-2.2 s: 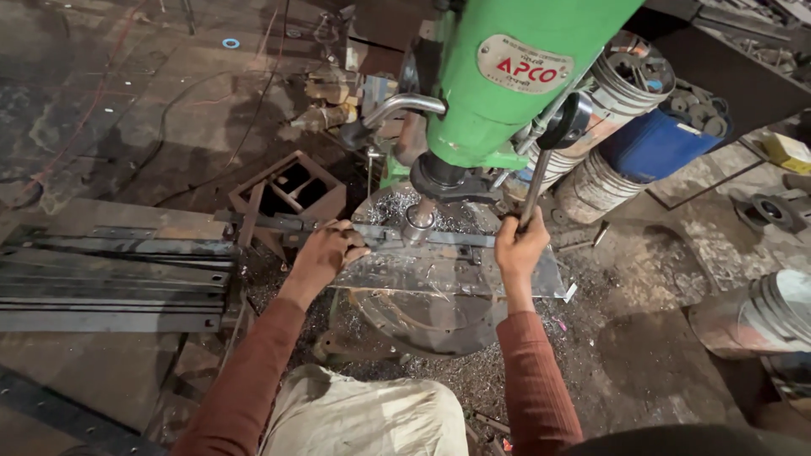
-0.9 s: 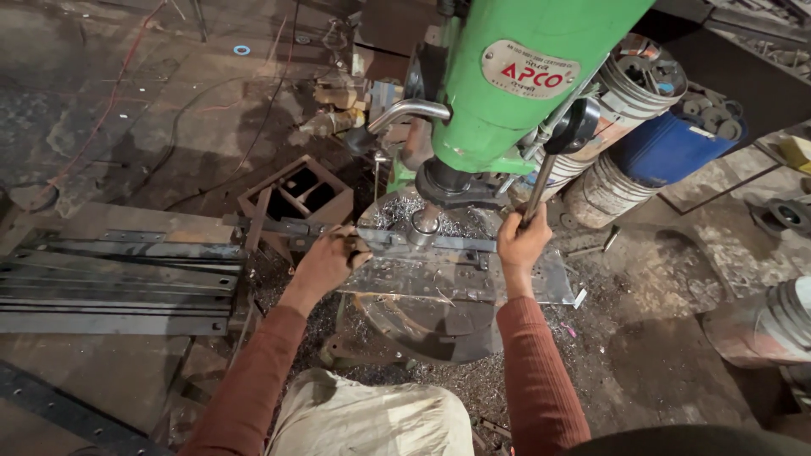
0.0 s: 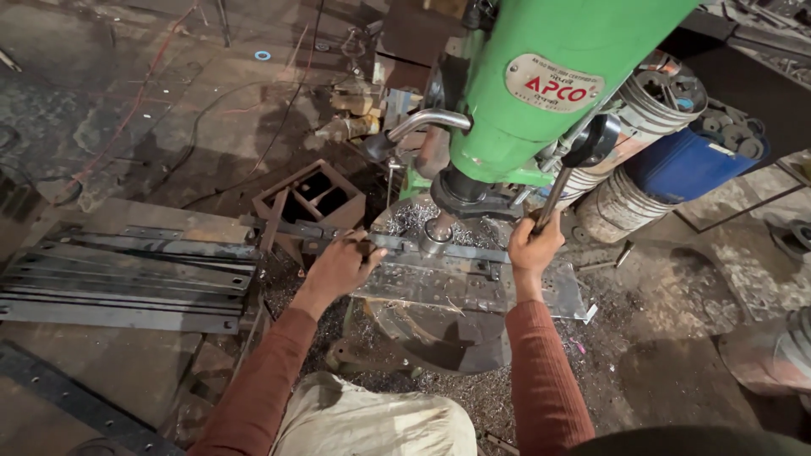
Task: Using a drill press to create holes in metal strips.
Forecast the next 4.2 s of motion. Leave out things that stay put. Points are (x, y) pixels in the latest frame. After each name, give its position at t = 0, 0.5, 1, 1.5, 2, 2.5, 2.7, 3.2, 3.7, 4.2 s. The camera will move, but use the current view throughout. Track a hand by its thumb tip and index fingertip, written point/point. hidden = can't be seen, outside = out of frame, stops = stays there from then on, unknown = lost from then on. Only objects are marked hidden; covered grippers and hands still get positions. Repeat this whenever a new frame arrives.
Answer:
drill press feed lever: (554, 196) (554, 197) (551, 197) (549, 194) (549, 192) (558, 223) (560, 222) (559, 207) (563, 213) (561, 199)
flat metal strip: (395, 244) (395, 246) (393, 247) (392, 246) (390, 248) (391, 258) (395, 259) (388, 266) (390, 300) (308, 380)
left hand: (382, 250)/(369, 254) (378, 260)/(372, 260) (375, 256)/(363, 266) (375, 249)/(363, 265) (373, 249)/(362, 266) (373, 253)/(370, 249) (372, 252)/(367, 243) (348, 278)/(340, 248) (316, 322)/(326, 294) (273, 437)/(260, 405)
right hand: (531, 215)/(533, 217) (532, 214)/(533, 213) (530, 213)/(533, 211) (530, 208)/(532, 207) (529, 202)/(534, 199) (544, 258)/(546, 256) (542, 259)/(548, 246) (542, 245)/(546, 241) (546, 251)/(549, 246) (542, 240)/(543, 235)

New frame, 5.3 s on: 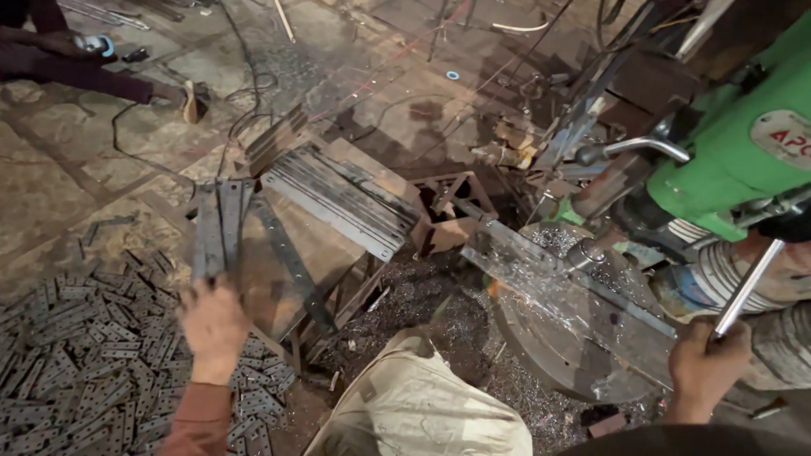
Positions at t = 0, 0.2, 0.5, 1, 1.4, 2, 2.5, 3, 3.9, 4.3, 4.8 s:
drill press feed lever: (748, 289) (750, 288) (742, 283) (733, 283) (737, 287) (735, 290) (735, 292) (734, 293) (736, 288) (726, 285) (719, 283)
flat metal strip: (327, 217) (327, 217) (321, 218) (303, 249) (453, 288) (497, 255) (518, 257) (522, 263) (527, 247) stops
left hand: (253, 293)/(237, 284) (351, 263)/(345, 261) (374, 254)/(368, 256) (330, 291)/(336, 301) (398, 338)/(387, 310) (426, 238)/(428, 233) (469, 250)/(471, 239) (482, 261)/(485, 241) (478, 242)/(481, 234) (503, 256)/(487, 246) (495, 258)/(486, 245)
right hand: (705, 324)/(700, 332) (707, 323)/(704, 332) (701, 315)/(700, 317) (696, 316)/(698, 317) (697, 318)/(701, 316) (698, 322)/(705, 319) (698, 323)/(703, 322) (697, 324)/(703, 326) (696, 322)/(700, 321) (694, 311)/(682, 317) (677, 303)/(668, 311)

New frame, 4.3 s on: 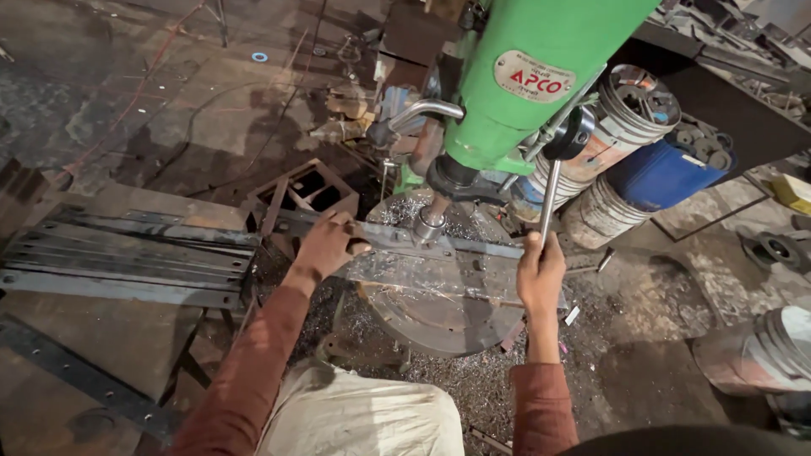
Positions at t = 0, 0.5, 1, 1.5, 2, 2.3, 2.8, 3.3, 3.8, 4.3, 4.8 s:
left hand: (370, 246)/(352, 240) (364, 250)/(351, 240) (358, 248)/(354, 240) (367, 250)/(357, 244) (365, 246)/(352, 245) (360, 244)/(356, 243) (362, 242)/(354, 243) (362, 247)/(352, 250) (350, 247)/(353, 243) (356, 234)/(350, 232) (345, 229)/(343, 204)
right hand: (534, 237)/(528, 245) (523, 232)/(519, 240) (521, 222)/(518, 228) (522, 219)/(520, 216) (521, 217)/(518, 217) (521, 216)/(519, 218) (521, 214)/(519, 215) (521, 209)/(519, 209) (521, 209)/(522, 207) (520, 204)/(522, 201) (520, 194)/(524, 192)

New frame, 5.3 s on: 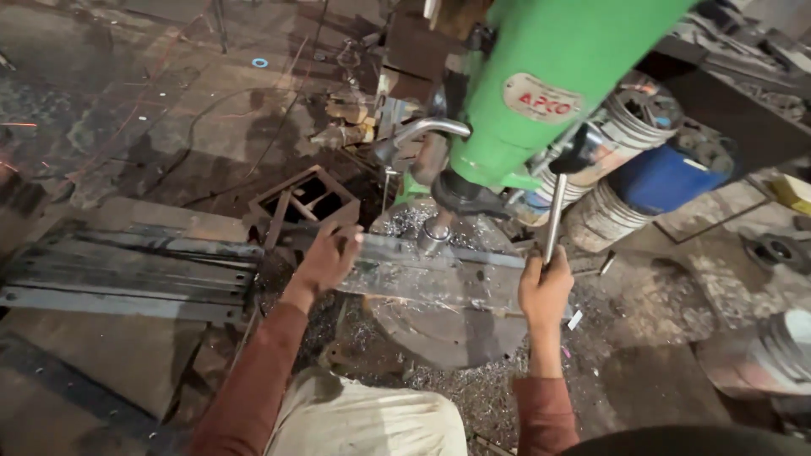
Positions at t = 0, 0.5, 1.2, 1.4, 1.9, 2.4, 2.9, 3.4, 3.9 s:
flat metal strip: (385, 250) (387, 248) (380, 301) (381, 312) (409, 340) (416, 340) (400, 329) (388, 266) (391, 251)
left hand: (358, 239)/(358, 237) (355, 245)/(354, 227) (292, 337)/(308, 302) (294, 356)/(301, 316) (367, 411)/(361, 397) (385, 422)/(379, 400) (346, 397)/(345, 369) (340, 279)/(342, 259) (349, 258)/(346, 245)
right hand: (539, 258)/(539, 256) (542, 253)/(547, 249) (544, 254)/(551, 243) (543, 252)/(551, 244) (543, 247)/(546, 245) (542, 248)/(547, 240) (542, 251)/(549, 239) (545, 252)/(550, 248) (541, 251)/(545, 250)

